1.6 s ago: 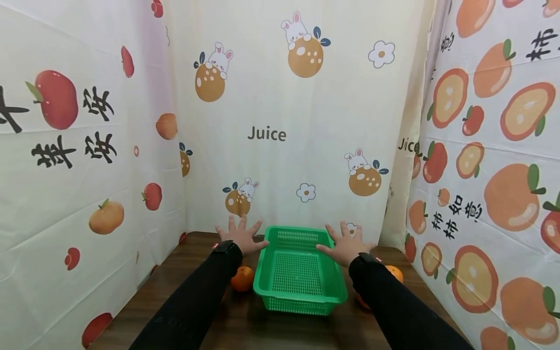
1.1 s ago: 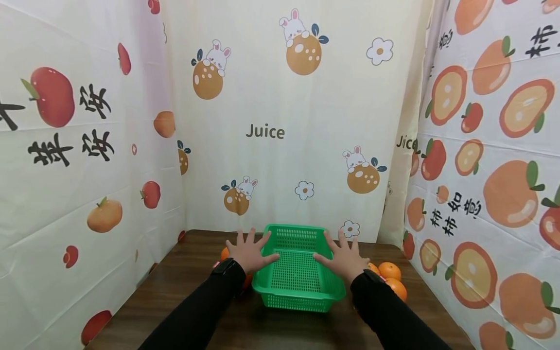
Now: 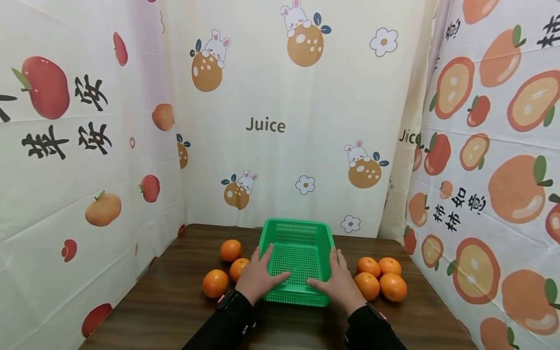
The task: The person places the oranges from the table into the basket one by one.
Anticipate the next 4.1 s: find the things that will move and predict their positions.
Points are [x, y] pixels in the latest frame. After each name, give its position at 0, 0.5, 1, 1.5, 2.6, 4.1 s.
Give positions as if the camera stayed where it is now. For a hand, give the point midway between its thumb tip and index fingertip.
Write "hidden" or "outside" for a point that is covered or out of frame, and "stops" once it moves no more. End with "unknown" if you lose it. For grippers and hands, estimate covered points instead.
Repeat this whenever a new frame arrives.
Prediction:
orange: [367, 286] [367, 286] [367, 286] [367, 286] [359, 279] [350, 285]
right hand: [321, 264] [321, 269] [321, 270] [321, 269] [359, 282] [348, 288]

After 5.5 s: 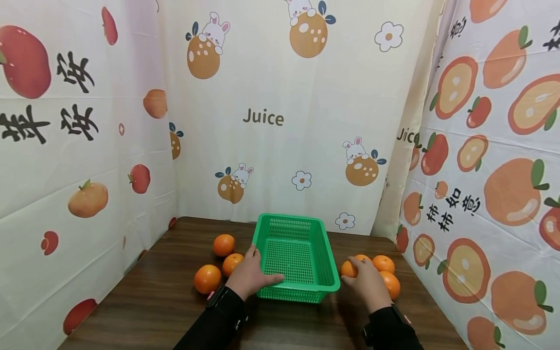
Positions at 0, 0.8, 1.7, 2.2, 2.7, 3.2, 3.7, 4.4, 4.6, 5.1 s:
orange: [351, 271] [348, 263] [342, 261] [335, 261] [330, 261] [327, 264] [323, 264] [318, 265] stops
right hand: [347, 271] [345, 261] [338, 258] [332, 257] [329, 256] [324, 258] [317, 262] [313, 264] stops

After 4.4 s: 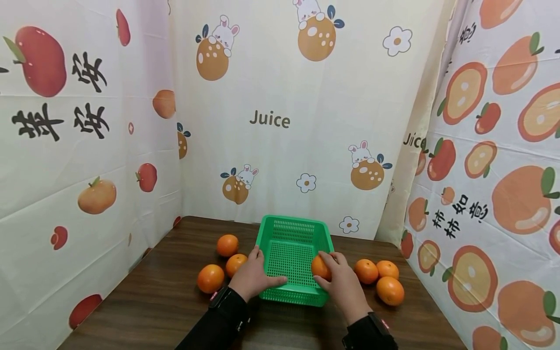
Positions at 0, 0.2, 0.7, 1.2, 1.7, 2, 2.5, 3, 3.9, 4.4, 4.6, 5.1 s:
orange: [322, 267] [322, 266] [321, 266] [319, 266] [317, 266] [316, 268] [313, 270] [311, 272] [311, 277] stops
right hand: [316, 266] [316, 265] [314, 265] [312, 264] [310, 265] [308, 267] [306, 271] [305, 275] [304, 280] stops

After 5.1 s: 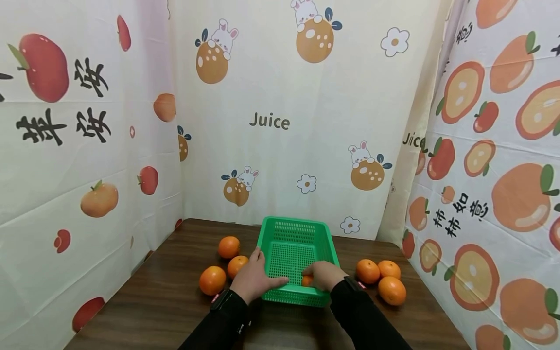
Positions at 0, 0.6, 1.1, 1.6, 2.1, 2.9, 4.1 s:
right hand: [306, 282] [306, 282] [306, 282] [306, 281] [308, 275] [325, 268] [349, 273]

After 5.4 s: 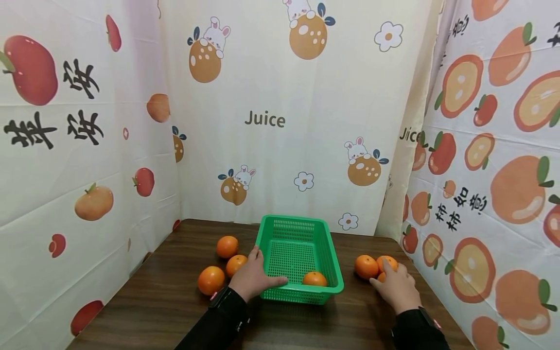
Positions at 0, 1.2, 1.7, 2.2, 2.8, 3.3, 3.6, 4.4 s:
orange: [390, 285] [383, 290] [379, 292] [379, 292] [379, 292] [374, 283] [368, 275] [356, 258]
right hand: [379, 272] [372, 294] [369, 299] [369, 299] [370, 298] [366, 284] [360, 278] [348, 258]

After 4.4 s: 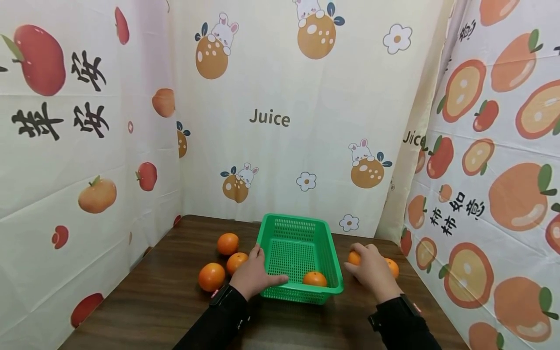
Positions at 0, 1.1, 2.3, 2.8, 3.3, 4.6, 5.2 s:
orange: [358, 260] [315, 256] [301, 263] [298, 266] [295, 269] [288, 274] [286, 275]
right hand: [349, 259] [305, 258] [291, 267] [287, 270] [283, 274] [278, 279] [277, 280]

